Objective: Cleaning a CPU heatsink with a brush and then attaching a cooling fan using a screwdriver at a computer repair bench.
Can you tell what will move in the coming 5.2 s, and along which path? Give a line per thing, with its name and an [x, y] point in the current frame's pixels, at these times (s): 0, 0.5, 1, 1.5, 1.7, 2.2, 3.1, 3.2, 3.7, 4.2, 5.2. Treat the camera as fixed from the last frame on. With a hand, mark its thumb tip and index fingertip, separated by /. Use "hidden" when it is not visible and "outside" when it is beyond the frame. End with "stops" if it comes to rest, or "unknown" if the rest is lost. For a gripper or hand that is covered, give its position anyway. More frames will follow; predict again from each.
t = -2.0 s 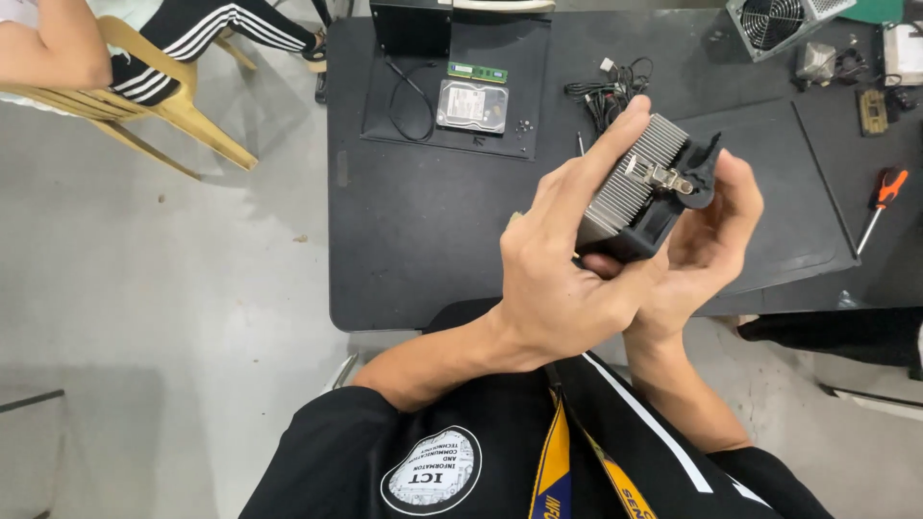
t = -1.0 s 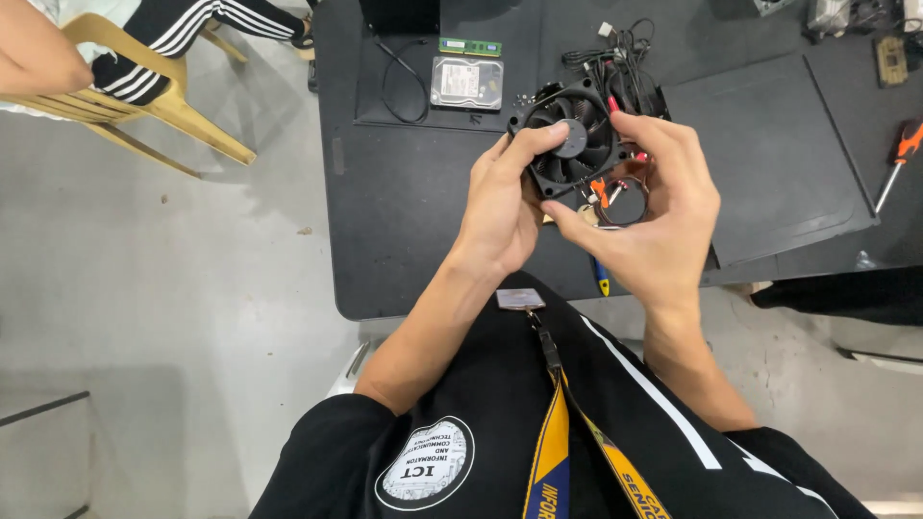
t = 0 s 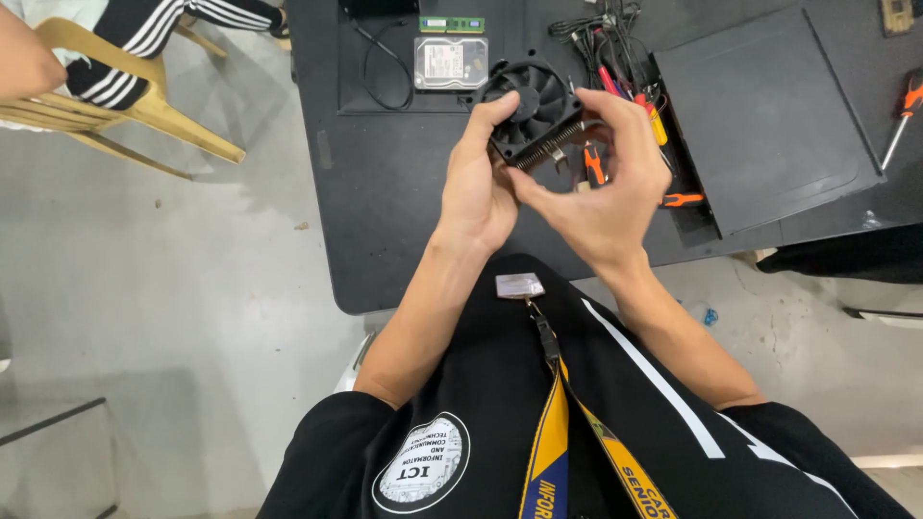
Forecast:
CPU heatsink with black fan: [529, 111] [450, 230] [472, 210] [480, 192] [472, 186] [427, 210] [408, 204] [406, 203] [449, 186] [505, 185] [383, 213]
small screw: hidden hidden hidden hidden hidden hidden hidden hidden [492, 142] [526, 160] hidden
left hand: [509, 98]/[523, 99] [450, 220]/[447, 215] [477, 204]/[469, 197] [493, 195]/[483, 192] [483, 189]/[475, 186] [428, 208]/[428, 212] [416, 212]/[394, 193] [415, 212]/[393, 191] [456, 195]/[438, 176] [512, 195]/[497, 175] [390, 216]/[379, 209]
right hand: [515, 161]/[577, 98] [474, 215]/[478, 205] [479, 213]/[482, 208] [488, 197]/[492, 190] [501, 171]/[496, 168] [526, 112]/[524, 112] [472, 105]/[477, 109] [475, 105]/[478, 111] [493, 137]/[493, 133] [527, 154]/[527, 156] [462, 105]/[463, 105]

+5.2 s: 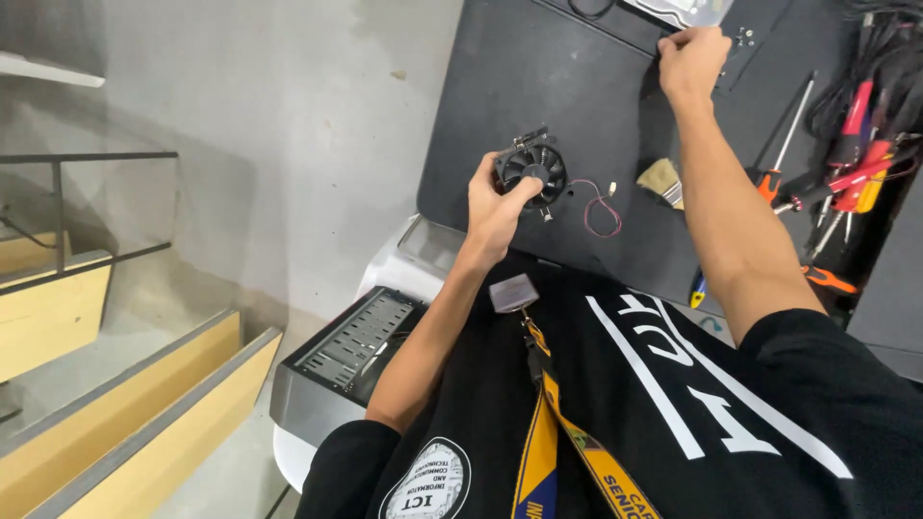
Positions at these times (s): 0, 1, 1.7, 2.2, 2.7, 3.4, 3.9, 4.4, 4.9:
CPU heatsink with black fan: [531, 172] [678, 175] [722, 204] [720, 191] [560, 241] [644, 188] [808, 238] [794, 244] [781, 232]
small screw: hidden [737, 210] [759, 241] hidden hidden hidden hidden hidden hidden
small screw: hidden hidden hidden hidden [680, 51] [724, 160] outside [871, 240] hidden
left hand: [538, 181]/[528, 162] [685, 175]/[663, 167] [731, 207]/[704, 206] [726, 194]/[700, 191] [564, 242]/[558, 242] [651, 203]/[642, 190] [820, 258]/[810, 232] [826, 270]/[790, 233] [774, 242]/[756, 234]
right hand: [665, 38]/[666, 39] [729, 209]/[747, 201] [765, 238]/[768, 242] [784, 230]/[817, 207] [682, 52]/[678, 51] [719, 165]/[731, 163] outside [876, 241]/[875, 258] [897, 169]/[916, 133]

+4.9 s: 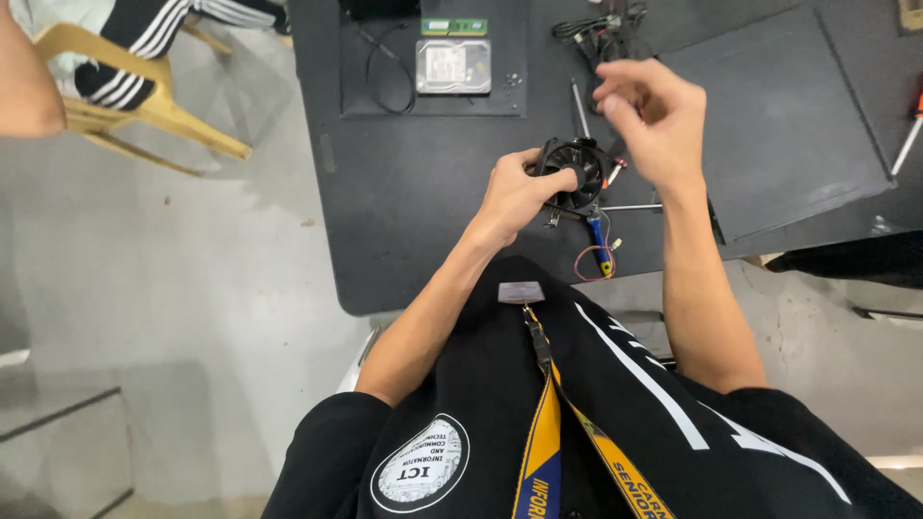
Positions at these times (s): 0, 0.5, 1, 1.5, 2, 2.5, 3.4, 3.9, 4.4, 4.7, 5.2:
CPU heatsink with black fan: [571, 176] [413, 262] [401, 203] [420, 172] [554, 130] [564, 125] [477, 199] [532, 192] [522, 197] [514, 199] [523, 197]
smaller orange and black screwdriver: [649, 206] [649, 206] [649, 206] [649, 206] [649, 206] [649, 206] [662, 208] [660, 217] [654, 217] [655, 215] [668, 176]
blue-handled paintbrush: [598, 238] [598, 238] [598, 238] [598, 238] [598, 238] [598, 238] [598, 238] [598, 238] [602, 232] [593, 197] [593, 197]
small screw: hidden hidden [477, 109] [481, 86] [545, 158] [559, 157] hidden hidden hidden hidden hidden
left hand: [571, 184]/[559, 186] [419, 266]/[416, 262] [404, 209]/[402, 204] [426, 178]/[426, 176] [560, 137]/[542, 150] [573, 134]/[558, 147] [485, 202]/[475, 197] [535, 196]/[527, 180] [528, 198]/[521, 192] [523, 203]/[515, 200] [527, 201]/[519, 204]
right hand: [606, 103]/[593, 78] [482, 110]/[486, 111] [464, 106]/[476, 111] [483, 95]/[489, 92] [546, 154]/[553, 157] [566, 156]/[561, 151] [650, 200]/[654, 213] [654, 216]/[652, 221] [645, 208]/[643, 216] [646, 202]/[646, 209] [660, 164]/[658, 160]

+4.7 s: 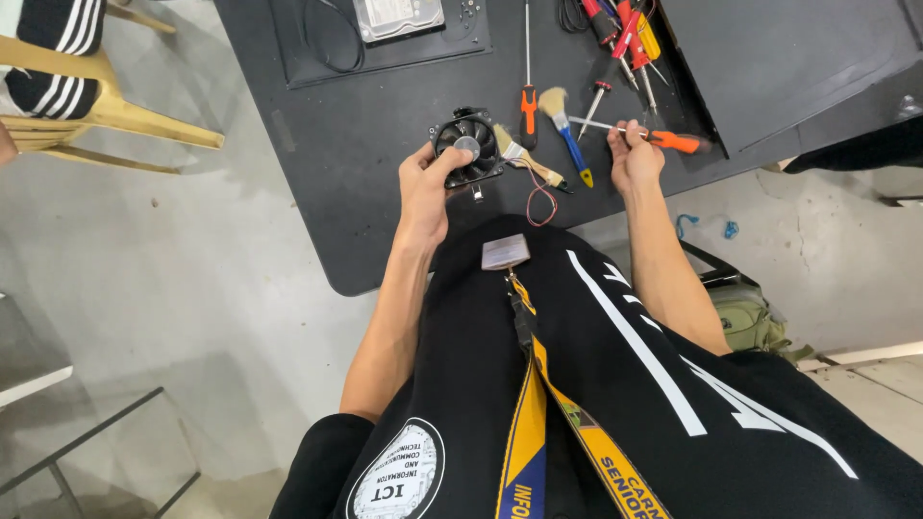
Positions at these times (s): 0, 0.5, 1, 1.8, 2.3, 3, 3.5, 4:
CPU heatsink with black fan: [467, 150] [474, 146] [510, 156] [508, 160] [508, 161] [497, 161] stops
smaller orange and black screwdriver: [645, 134] [643, 90] [704, 50] [662, 61] [634, 43] [679, 31] [666, 33] [659, 36]
left hand: [477, 152]/[470, 150] [479, 150]/[471, 155] [511, 166]/[509, 152] [509, 166]/[494, 170] [509, 165]/[490, 171] [500, 165]/[472, 175] stops
right hand: [633, 120]/[634, 129] [631, 77]/[629, 73] [652, 38]/[669, 70] [613, 59]/[618, 83] [601, 62]/[594, 81] [649, 15]/[656, 26] [634, 32]/[626, 52] [601, 46]/[603, 74]

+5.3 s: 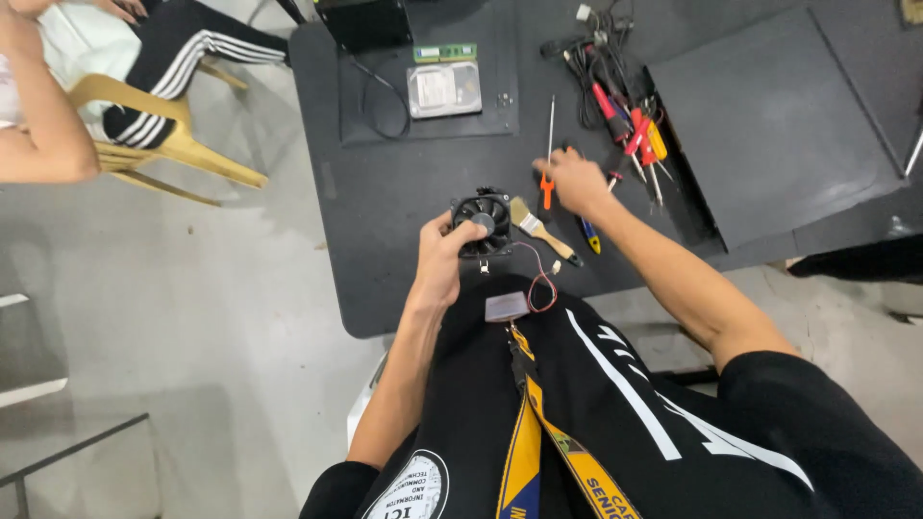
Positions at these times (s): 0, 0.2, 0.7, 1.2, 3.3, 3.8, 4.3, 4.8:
CPU heatsink with black fan: [482, 225] [489, 229] [497, 220] [526, 230] [529, 279] [533, 304] [519, 264] [526, 236]
large orange and black screwdriver: [548, 170] [547, 180] [651, 123] [664, 253] hidden hidden [617, 286] [611, 320]
left hand: [486, 231]/[483, 224] [495, 232]/[493, 227] [499, 224]/[495, 219] [525, 232]/[503, 235] [494, 278]/[497, 270] [513, 311]/[504, 298] [502, 270]/[503, 255] [531, 246]/[523, 227]
right hand: [563, 187]/[544, 171] [551, 191]/[535, 186] [640, 112]/[656, 94] [754, 176]/[762, 148] unknown

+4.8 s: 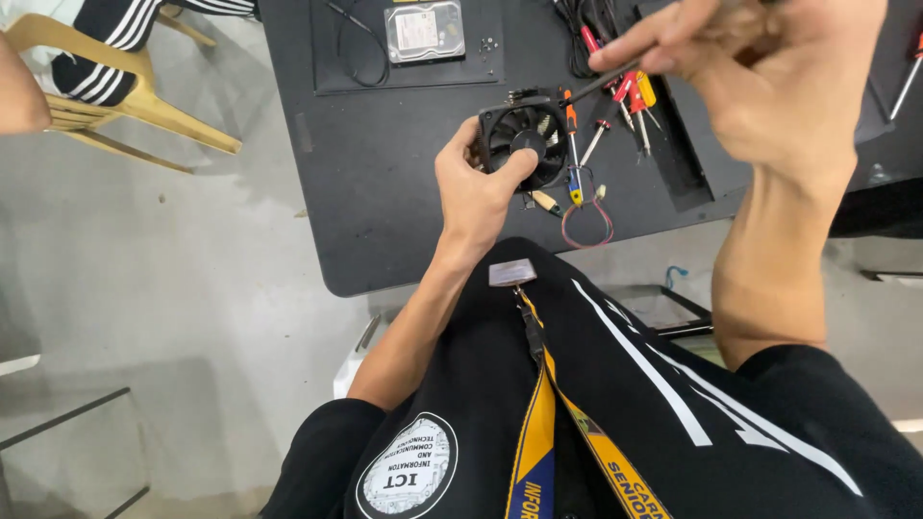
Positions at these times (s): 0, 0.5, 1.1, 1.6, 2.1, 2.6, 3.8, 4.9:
CPU heatsink with black fan: [524, 144] [521, 124] [490, 151] [469, 186] [469, 211] stops
large orange and black screwdriver: [671, 43] [801, 77] [627, 170] [550, 183] [525, 173] [513, 174] [515, 168] [523, 166]
left hand: [529, 153]/[520, 135] [534, 139]/[507, 90] [500, 160]/[472, 130] [475, 189]/[466, 172] [473, 212]/[467, 208] [470, 212]/[465, 209] [472, 213]/[470, 210] [472, 215]/[460, 216]
right hand: [660, 30]/[676, 58] [681, 41]/[705, 69] [568, 155]/[567, 136] [514, 202]/[510, 186] [506, 176]/[519, 171] [519, 181]/[514, 162] [522, 175]/[527, 145] [518, 169]/[546, 149]

